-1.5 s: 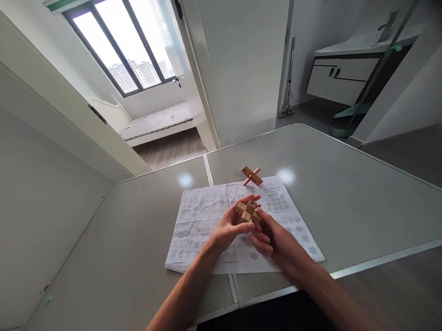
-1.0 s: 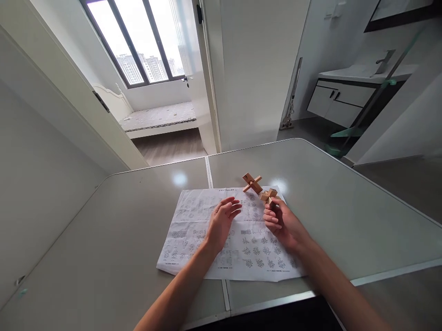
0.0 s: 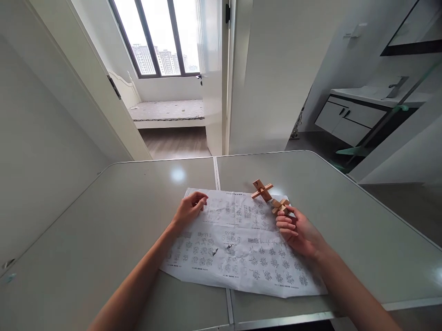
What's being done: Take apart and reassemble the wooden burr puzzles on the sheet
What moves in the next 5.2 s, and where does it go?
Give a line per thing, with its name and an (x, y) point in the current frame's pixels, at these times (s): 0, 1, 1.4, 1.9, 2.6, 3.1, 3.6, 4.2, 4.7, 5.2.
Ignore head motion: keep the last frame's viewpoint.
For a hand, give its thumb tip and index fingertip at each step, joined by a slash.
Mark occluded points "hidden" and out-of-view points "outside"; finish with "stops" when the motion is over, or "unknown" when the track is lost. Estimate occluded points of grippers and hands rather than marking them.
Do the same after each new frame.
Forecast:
left hand: (208, 199)/(209, 201) (211, 204)/(212, 206) (199, 193)/(200, 195) (200, 195)/(201, 197) (202, 195)/(203, 198) stops
right hand: (282, 208)/(287, 212) (227, 201)/(234, 211) (228, 200)/(234, 210) (226, 204)/(232, 212) stops

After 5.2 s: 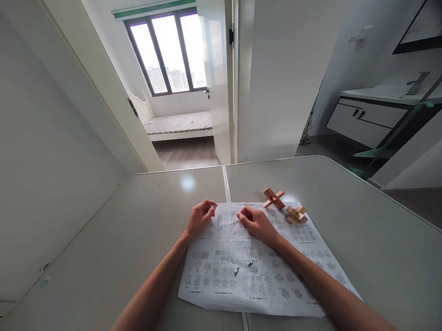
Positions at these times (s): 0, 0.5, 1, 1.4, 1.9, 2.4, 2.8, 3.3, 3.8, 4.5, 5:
right hand: (237, 214)/(244, 223) (237, 214)/(244, 223) (238, 214)/(244, 223) (238, 214)/(244, 223) (238, 214)/(244, 223) (238, 214)/(243, 222) (238, 214)/(244, 223) (238, 214)/(243, 223) (238, 212)/(245, 221) (283, 188)/(268, 206) (276, 189)/(270, 205)

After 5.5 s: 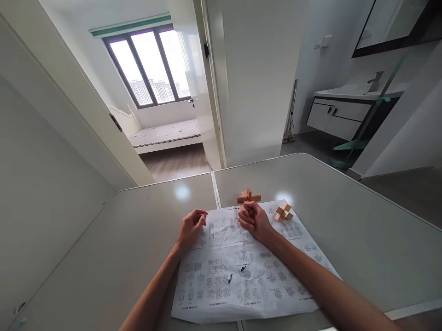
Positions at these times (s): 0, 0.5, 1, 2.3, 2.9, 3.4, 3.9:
reddish notched wooden puzzle piece: (249, 197) (223, 225) (221, 229) (220, 231) (213, 219) (215, 224) (215, 216)
reddish slotted wooden puzzle piece: (249, 193) (221, 232) (220, 237) (218, 239) (217, 216) (210, 226) (209, 221)
reddish wooden puzzle plank: (244, 200) (218, 222) (214, 228) (213, 229) (213, 225) (218, 230) (216, 225)
left hand: (206, 215)/(208, 217) (219, 248)/(223, 209) (223, 257)/(228, 219) unknown
right hand: (244, 203)/(249, 215) (232, 236)/(244, 241) (232, 240)/(243, 243) (231, 243)/(242, 246) (228, 220)/(231, 240) (224, 218)/(225, 220) (225, 217)/(229, 224)

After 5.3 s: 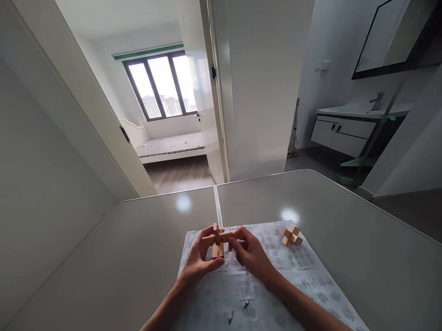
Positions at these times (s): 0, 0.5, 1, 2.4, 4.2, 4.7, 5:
reddish notched wooden puzzle piece: (217, 234) (219, 241) (222, 246) (225, 246) hidden hidden (224, 242)
reddish slotted wooden puzzle piece: (211, 239) (212, 241) (215, 246) (204, 228) (220, 243) (217, 246) (215, 248)
reddish wooden puzzle plank: (218, 249) (223, 252) (227, 256) (209, 237) hidden hidden (217, 256)
left hand: (221, 262)/(218, 228) (227, 260)/(216, 227) (229, 262)/(221, 230) (215, 242)/(204, 221) unknown
right hand: (228, 238)/(233, 244) (234, 234)/(228, 226) (230, 239)/(228, 228) (228, 262)/(226, 238) (214, 259)/(214, 264) (211, 262)/(217, 271) (212, 262)/(219, 271)

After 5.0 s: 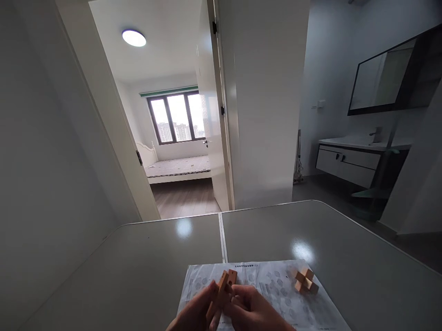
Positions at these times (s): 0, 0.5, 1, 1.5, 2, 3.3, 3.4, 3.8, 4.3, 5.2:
reddish slotted wooden puzzle piece: (223, 288) (220, 291) (219, 287) (220, 284) (212, 272) (222, 269) stops
reddish wooden puzzle plank: (225, 298) (227, 298) (228, 293) (230, 293) (229, 285) (241, 279) (244, 283) (243, 308) (241, 315) (241, 315)
right hand: (221, 306)/(227, 319) (227, 304)/(227, 322) (229, 296)/(227, 324) (231, 295)/(225, 319) (232, 289)/(226, 308) (249, 266)/(252, 288) (248, 267)/(251, 290) (243, 282)/(249, 303) (242, 285)/(244, 297) (242, 290)/(232, 271)

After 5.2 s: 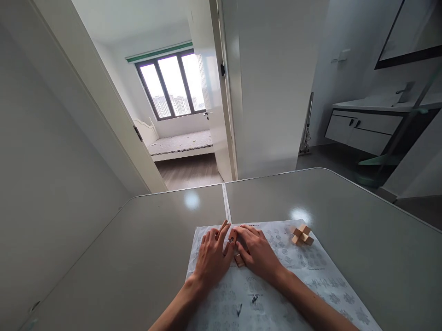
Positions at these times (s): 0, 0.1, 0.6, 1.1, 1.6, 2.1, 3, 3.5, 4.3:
reddish notched wooden puzzle piece: (233, 237) hidden hidden hidden hidden hidden (219, 235) (219, 232) (220, 228)
reddish slotted wooden puzzle piece: (222, 227) (228, 230) hidden hidden hidden hidden hidden (200, 241) (203, 235)
left hand: (230, 243)/(231, 225) (228, 241)/(229, 223) (228, 241)/(233, 230) (244, 270)/(246, 235) (244, 273)/(249, 237) (237, 254)/(244, 234) (225, 239)/(220, 218) (229, 241)/(226, 217) (228, 242)/(230, 232)
right hand: (240, 243)/(232, 230) (241, 243)/(232, 230) (241, 241)/(231, 232) (243, 234)/(235, 233) (243, 230)/(233, 227) (243, 230)/(237, 229) (244, 242)/(237, 242) (249, 256)/(245, 268) (250, 263)/(249, 276)

